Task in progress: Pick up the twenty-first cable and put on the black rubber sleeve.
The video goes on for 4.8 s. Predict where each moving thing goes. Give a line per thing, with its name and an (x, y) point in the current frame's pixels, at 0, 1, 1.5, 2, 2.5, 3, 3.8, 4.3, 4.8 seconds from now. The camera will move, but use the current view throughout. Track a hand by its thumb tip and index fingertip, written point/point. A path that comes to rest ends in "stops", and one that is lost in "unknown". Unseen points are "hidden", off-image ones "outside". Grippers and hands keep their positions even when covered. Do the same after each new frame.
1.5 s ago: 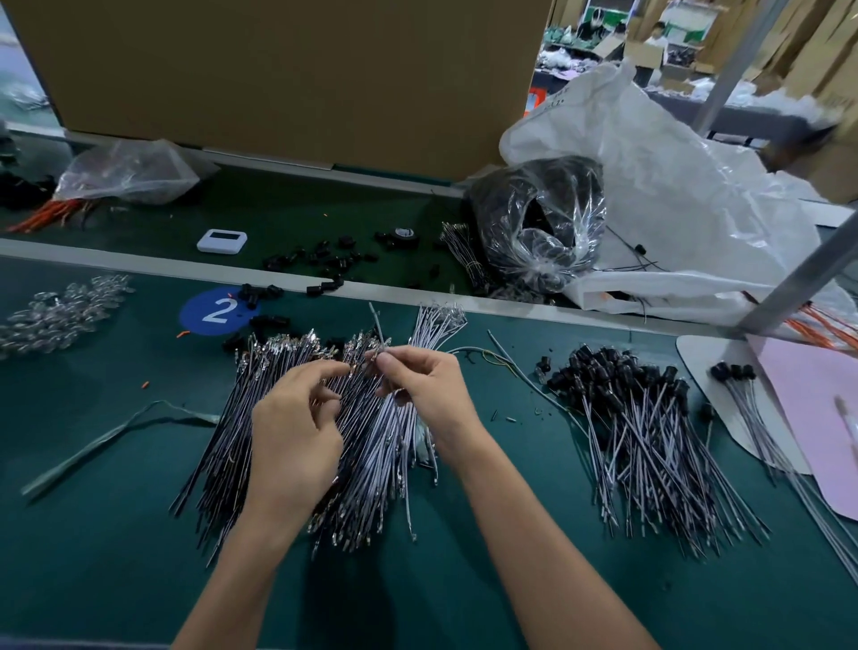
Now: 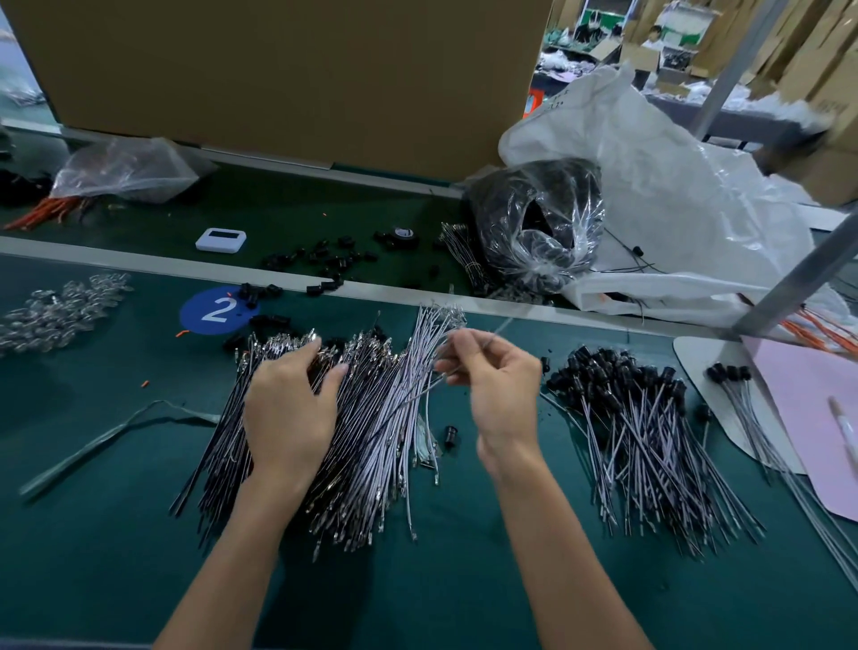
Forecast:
grey and black wire pair: (456, 370) (496, 412) (473, 426) (540, 451) (558, 437) (523, 442) (525, 443) (523, 443) (530, 429)
black rubber sleeve: (450, 436) (450, 436) (450, 436) (450, 436) (470, 408) (453, 400) (464, 422) (467, 410) (479, 400)
left hand: (338, 352)/(319, 334) (488, 410)/(493, 400) (468, 409)/(481, 406) (414, 422)/(458, 398) (468, 415)/(470, 404) (449, 408)/(460, 393) (460, 420)/(463, 404) (464, 416)/(464, 396) (476, 405)/(470, 377)
right hand: (455, 335)/(445, 339) (489, 416)/(478, 413) (473, 435)/(462, 436) (526, 434)/(526, 430) (540, 431)/(542, 434) (505, 435)/(504, 437) (501, 435)/(501, 438) (499, 431)/(498, 437) (507, 413)/(504, 418)

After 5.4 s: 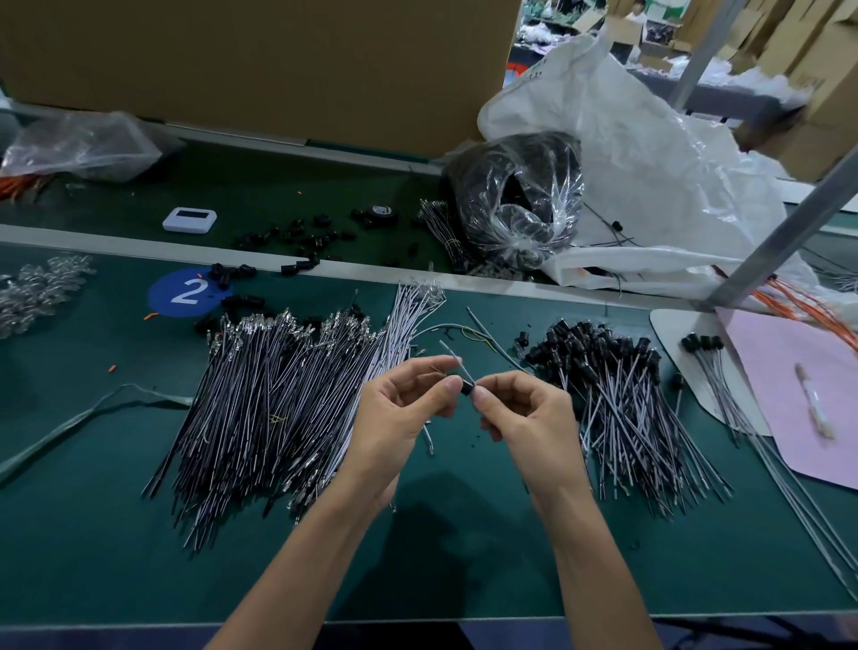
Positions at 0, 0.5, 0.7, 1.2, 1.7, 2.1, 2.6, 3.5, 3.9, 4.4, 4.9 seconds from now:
grey and black wire pair: (488, 399) (507, 405) (502, 404) (477, 402) (466, 406) (445, 381) (557, 392) (468, 421) stops
black rubber sleeve: (464, 386) (428, 368) (434, 374) (461, 397) (449, 399) (509, 395) (572, 355) (453, 353) (460, 368) (460, 373) (453, 373)
left hand: (459, 385)/(461, 366) (420, 367)/(426, 363) (426, 371)/(431, 364) (460, 388)/(457, 380) (443, 386)/(450, 384) (374, 360)/(376, 359) (423, 369)/(431, 332) (472, 359)/(459, 332) (459, 356)/(463, 344) (459, 357)/(465, 343) (452, 358)/(456, 350)
right hand: (473, 390)/(472, 392) (495, 400)/(492, 398) (486, 399)/(484, 399) (471, 401)/(467, 397) (448, 403)/(452, 398) (507, 399)/(504, 397) (574, 362)/(575, 336) (450, 389)/(446, 398) (454, 385)/(445, 385) (454, 390)/(452, 397) (451, 392)/(448, 389)

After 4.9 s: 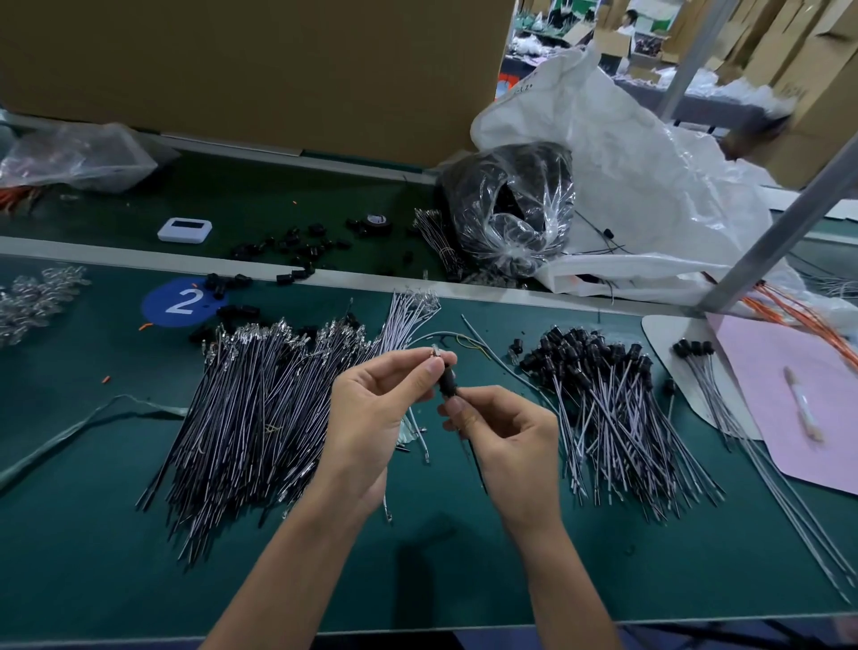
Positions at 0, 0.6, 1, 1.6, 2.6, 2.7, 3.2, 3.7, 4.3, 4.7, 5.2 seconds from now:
grey and black wire pair: (464, 426) (451, 419) (456, 427) (456, 420) (449, 431) (450, 431) (448, 431) (449, 426) (422, 424) (443, 430) (427, 438)
black rubber sleeve: (446, 381) (439, 382) (444, 389) (447, 385) (443, 396) (442, 396) (442, 393) (428, 369) (416, 365) (437, 375) (429, 379)
left hand: (446, 366)/(450, 358) (437, 371)/(428, 361) (436, 376)/(439, 356) (432, 381)/(438, 369) (438, 392)/(437, 372) (439, 393)/(436, 371) (440, 384)/(433, 374) (448, 390)/(438, 354) (422, 386)/(425, 353) (456, 395)/(452, 357) (449, 400)/(448, 361)
right hand: (445, 399)/(442, 397) (440, 403)/(446, 388) (447, 412)/(450, 397) (453, 396)/(454, 384) (439, 408)/(436, 399) (438, 407)/(436, 400) (437, 406)/(440, 402) (430, 391)/(423, 388) (408, 391)/(412, 402) (434, 390)/(437, 413) (426, 398)/(435, 430)

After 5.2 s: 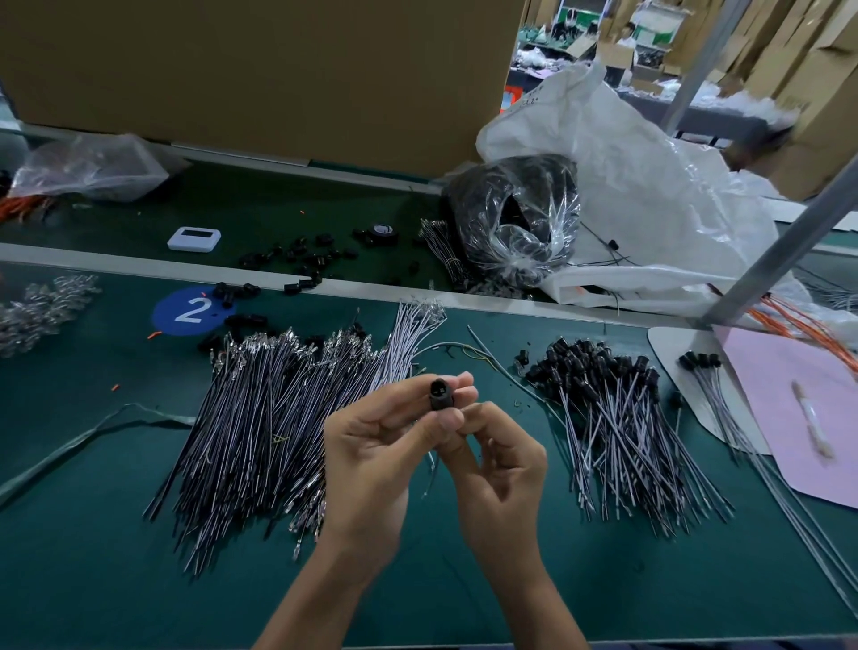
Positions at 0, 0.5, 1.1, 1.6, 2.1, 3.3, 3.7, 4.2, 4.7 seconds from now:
grey and black wire pair: (437, 453) (443, 453) (388, 455) (391, 449) (388, 447) (398, 431) (402, 422) (403, 415) (495, 416)
black rubber sleeve: (440, 394) (446, 388) (402, 385) (404, 386) (402, 379) (449, 397) (459, 391) (462, 395) (532, 394)
left hand: (459, 416)/(459, 376) (462, 412)/(458, 379) (417, 399)/(408, 386) (417, 401)/(411, 380) (411, 394)/(406, 374) (454, 412)/(453, 391) (458, 405)/(464, 384) (459, 405)/(464, 386) (525, 424)/(522, 385)
right hand: (437, 412)/(445, 445) (432, 432)/(447, 458) (470, 287)/(457, 285) (442, 281)/(432, 279) (426, 316)/(421, 303) (473, 390)/(460, 380) (480, 386)/(466, 376) (479, 400)/(465, 377) (542, 388)/(529, 386)

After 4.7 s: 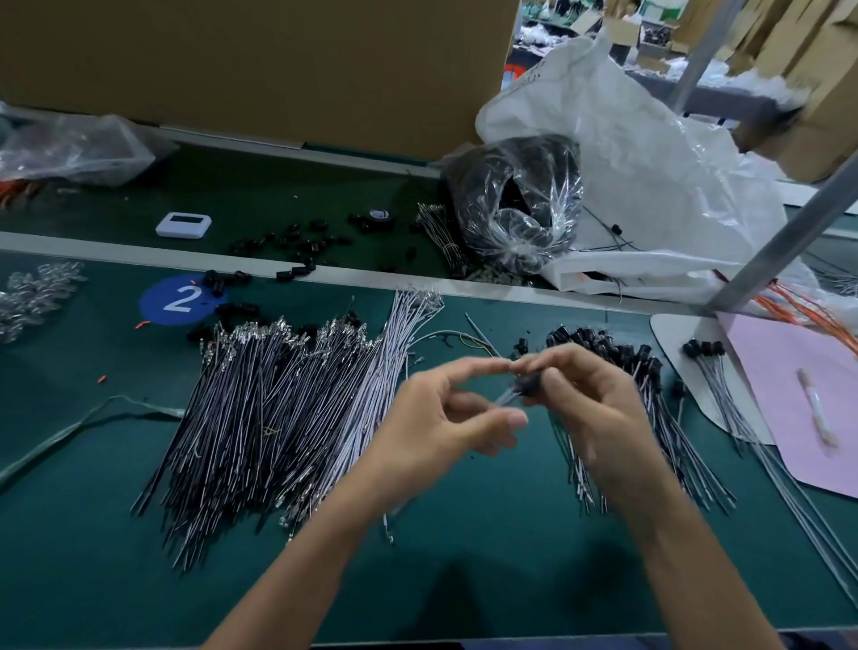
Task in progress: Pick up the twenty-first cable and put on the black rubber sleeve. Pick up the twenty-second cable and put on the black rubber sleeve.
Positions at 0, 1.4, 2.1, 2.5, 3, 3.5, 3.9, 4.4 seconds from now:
grey and black wire pair: hidden (420, 411) (428, 434) (471, 441) (470, 438) (418, 394) (425, 432) (438, 440)
left hand: (522, 416)/(519, 376) (394, 356)/(415, 359) (412, 374)/(423, 366) (300, 418)/(279, 395) (291, 386)/(295, 369) (406, 392)/(394, 343) (398, 379)/(399, 365) (413, 384)/(412, 377)
right hand: (540, 378)/(526, 376) (424, 413)/(425, 423) (433, 442)/(417, 442) (471, 447)/(458, 453) (470, 447)/(456, 453) (423, 389)/(411, 391) (425, 414)/(416, 418) (429, 416)/(419, 422)

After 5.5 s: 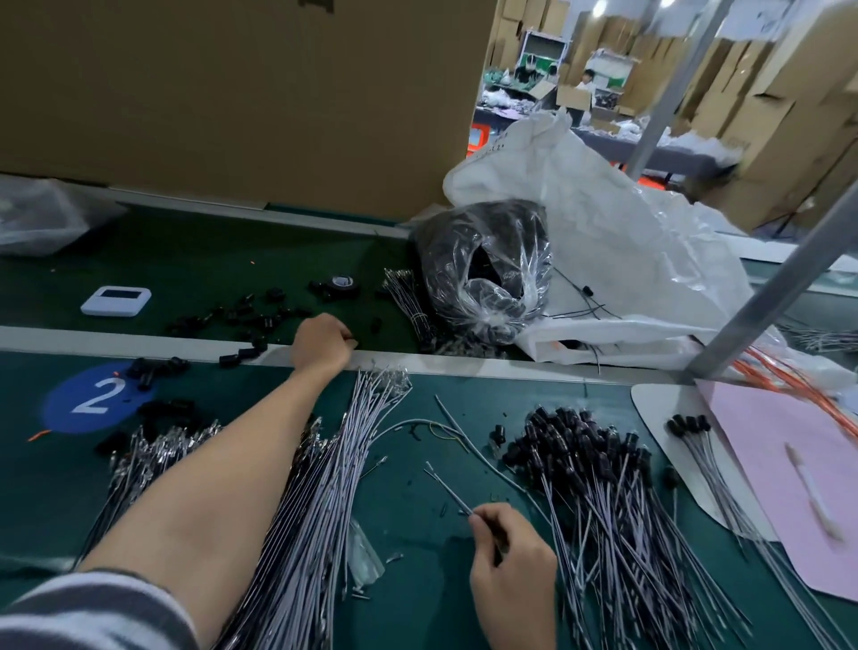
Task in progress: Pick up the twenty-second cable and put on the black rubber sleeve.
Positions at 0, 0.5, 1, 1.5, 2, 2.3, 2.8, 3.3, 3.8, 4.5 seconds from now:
grey and black wire pair: (480, 520) (489, 511) (470, 527) (475, 534) (453, 546) (455, 555) (480, 558) (476, 551) (460, 564) (446, 581)
black rubber sleeve: hidden (400, 384) (358, 481) (363, 493) (405, 541) (391, 541) (371, 525) (385, 530) (404, 547) (414, 558)
left hand: (351, 339)/(349, 338) (402, 396)/(408, 378) (362, 495)/(369, 469) (371, 506)/(379, 483) (408, 541)/(409, 516) (376, 540)/(396, 518) (352, 527)/(373, 509) (367, 533)/(385, 508) (388, 544)/(408, 527) (402, 566)/(416, 538)
right hand: (472, 522)/(467, 524) (477, 508)/(471, 519) (451, 521)/(446, 532) (460, 523)/(454, 531) (435, 534)/(432, 553) (434, 531)/(430, 544) (473, 542)/(464, 531) (461, 545)/(451, 546) (442, 551)/(442, 555) (428, 565)/(431, 542)

